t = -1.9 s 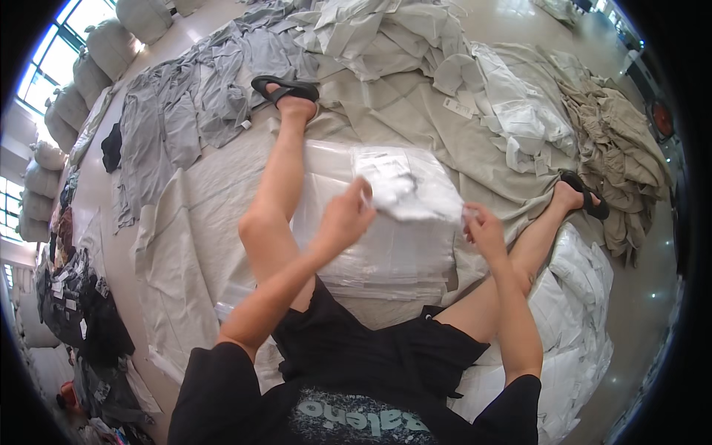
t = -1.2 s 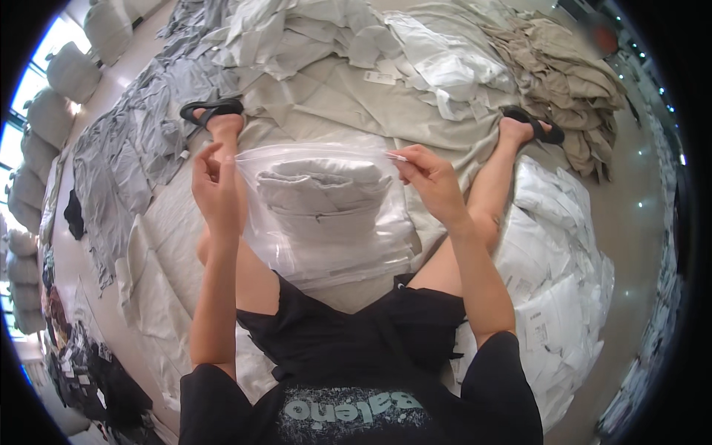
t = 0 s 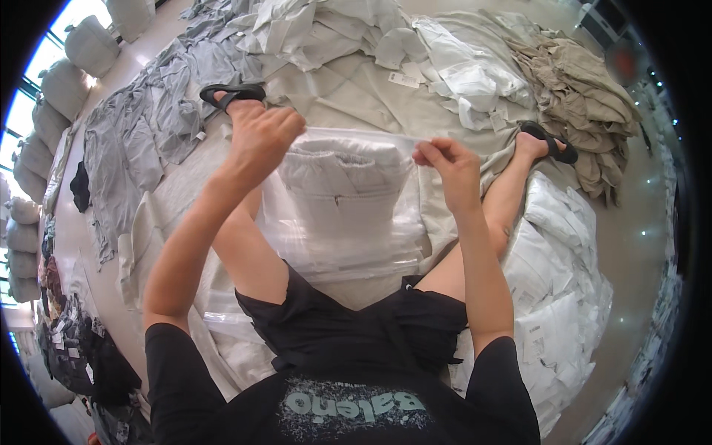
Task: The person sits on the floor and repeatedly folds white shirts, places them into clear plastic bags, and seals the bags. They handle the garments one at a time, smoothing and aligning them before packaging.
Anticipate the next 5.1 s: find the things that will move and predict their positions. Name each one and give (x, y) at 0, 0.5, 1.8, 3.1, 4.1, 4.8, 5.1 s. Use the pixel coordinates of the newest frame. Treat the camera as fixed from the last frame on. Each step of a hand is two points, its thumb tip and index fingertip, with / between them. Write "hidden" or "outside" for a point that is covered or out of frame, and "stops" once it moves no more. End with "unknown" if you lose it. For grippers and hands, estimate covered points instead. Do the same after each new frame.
folded white shirt in clear bag: (343, 189) (369, 200) (561, 275) (564, 242) stops
bunch of clear plastic bags: (345, 239) (345, 239) (345, 239) (335, 192) (342, 191) stops
left hand: (299, 130)/(295, 127) (322, 202)/(309, 187) (318, 221)/(330, 196) (313, 252)/(318, 245) (340, 244)/(337, 243) (311, 231)/(309, 224) (329, 247)/(329, 246)
right hand: (424, 145)/(422, 143) (361, 191)/(374, 161) (566, 318)/(555, 300) (348, 213)/(349, 197) (346, 249)/(348, 244) (362, 218)/(358, 215) (347, 237)/(342, 232)

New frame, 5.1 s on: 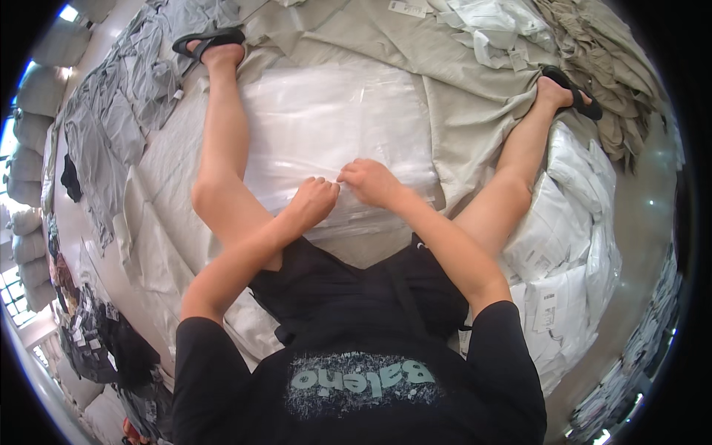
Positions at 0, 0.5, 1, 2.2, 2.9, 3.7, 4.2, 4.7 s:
bunch of clear plastic bags: (339, 139) (339, 142) (340, 141) (338, 140) (356, 133) (346, 129) (338, 139) (337, 140)
left hand: (328, 196)/(328, 196) (324, 189)/(316, 189) (343, 185)/(341, 187) (325, 197)/(323, 198) (328, 182)/(325, 181) (288, 180)/(289, 179) (311, 180)/(299, 176) (307, 196)/(307, 194)
right hand: (348, 185)/(342, 180) (351, 189)/(355, 185) (349, 192)/(357, 188) (351, 180)/(343, 178) (338, 190)/(342, 186) (353, 187)/(358, 186) (375, 160)/(360, 146) (360, 162)/(347, 153)

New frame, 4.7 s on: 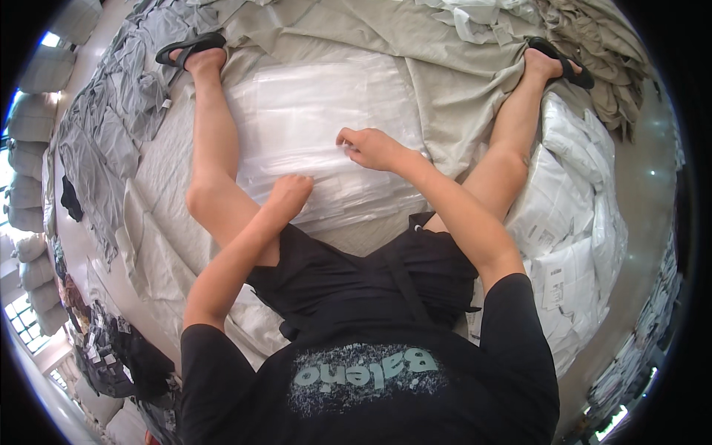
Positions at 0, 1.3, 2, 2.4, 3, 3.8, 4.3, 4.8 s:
bunch of clear plastic bags: (325, 131) (322, 123) (324, 128) (322, 130) (321, 136) (381, 157) (310, 177) (323, 109)
left hand: (301, 190)/(302, 187) (335, 181)/(329, 181) (276, 178)/(273, 165) (333, 185)/(332, 173) (378, 171)/(377, 163) (321, 168)/(352, 178) (313, 156)/(326, 149) (257, 127)/(260, 119)
right hand: (349, 150)/(336, 142) (343, 186)/(346, 182) (375, 161)/(374, 157) (387, 163)/(379, 141) (376, 160)/(369, 158) (420, 141)/(410, 129) (320, 162)/(331, 159) (400, 103)/(387, 113)

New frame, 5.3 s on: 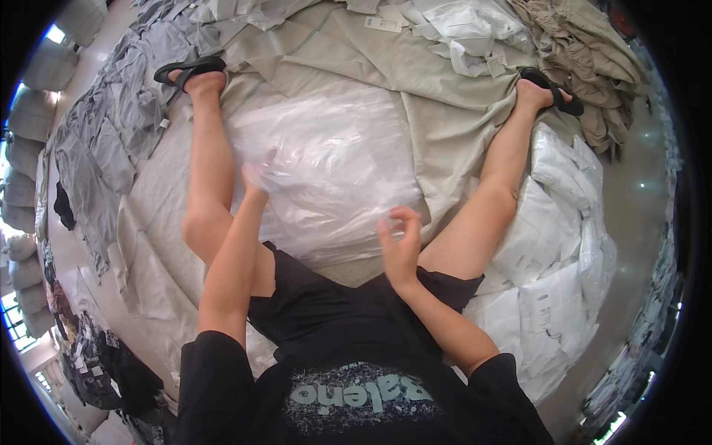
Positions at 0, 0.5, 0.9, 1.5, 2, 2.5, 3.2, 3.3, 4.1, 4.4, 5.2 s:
white zip-up shirt with logo: (473, 24) (473, 24) (473, 24) (459, 6) (422, 62) outside (214, 66) (194, 37) (306, 215) (306, 206) (288, 180)
left hand: (270, 151)/(274, 154) (277, 141)/(256, 145) (320, 159)/(318, 139) (322, 107)/(321, 73) (375, 4)/outside unknown
right hand: (374, 223)/(379, 212) (337, 165)/(348, 137) (383, 106)/(387, 89) (417, 52)/(407, 41) (469, 56)/(465, 25) (223, 52)/(238, 48) outside unknown

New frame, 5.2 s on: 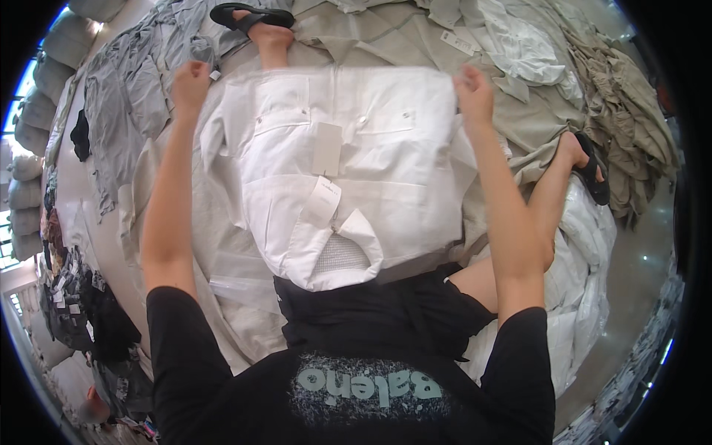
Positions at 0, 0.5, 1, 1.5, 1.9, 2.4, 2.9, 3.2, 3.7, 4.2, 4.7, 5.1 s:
white zip-up shirt with logo: (339, 167) (347, 173) (346, 177) (339, 183) (343, 185) (346, 152) (378, 175) (415, 125) (410, 109) (403, 115) (427, 85) (429, 124)
left hand: (214, 63)/(210, 67) (338, 197)/(346, 186) (346, 269)/(346, 240) (298, 298)/(314, 281) (274, 258)/(261, 242) (241, 172)/(243, 162) (109, 74)/(94, 72) outside (319, 161)/(334, 134) (247, 79)/(238, 93) (384, 36)/(387, 20) (381, 178)/(401, 145)
right hand: (453, 80)/(462, 73) (366, 239)/(364, 247) (363, 241)/(358, 249) (365, 269)/(365, 252) (367, 274)/(366, 246) (409, 216)/(409, 201) (614, 127)/(603, 104) (590, 50)/(589, 50) (456, 141)/(472, 117) (378, 76)/(387, 58) (394, 78)/(399, 68) (498, 149)/(503, 148)

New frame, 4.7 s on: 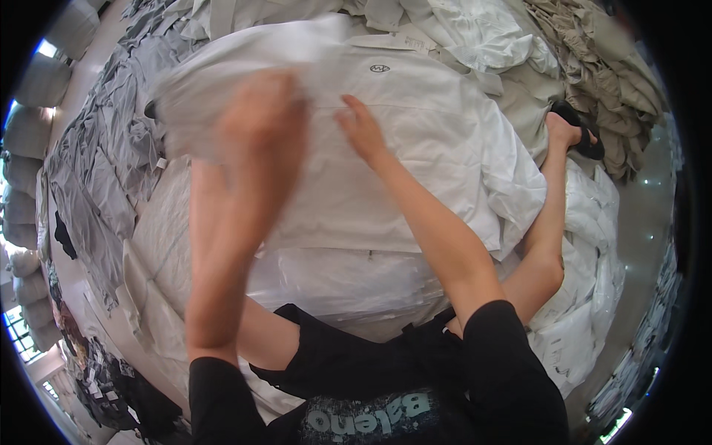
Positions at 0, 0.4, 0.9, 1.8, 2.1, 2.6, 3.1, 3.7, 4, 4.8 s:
white zip-up shirt with logo: (373, 156) (396, 158) (423, 160) (416, 150) (407, 153) (405, 163) (368, 159) (363, 167) (361, 173) (360, 159)
left hand: (300, 102)/(295, 81) (354, 249)/(365, 211) (324, 227)/(334, 195) (354, 108)/(358, 86) (332, 81)/(332, 71) (368, 143)/(357, 118) (313, 184)/(318, 187) (351, 237)/(321, 189) (346, 243)/(319, 195) (363, 198)/(368, 170)
right hand: (340, 117)/(344, 99) (478, 171)/(483, 159) (524, 59)/(516, 50) (429, 251)/(406, 207) (355, 286)/(350, 268) (518, 173)/(524, 166) (385, 197)/(385, 171) (373, 216)/(379, 190) (416, 189)/(415, 174) (398, 82)/(416, 83)

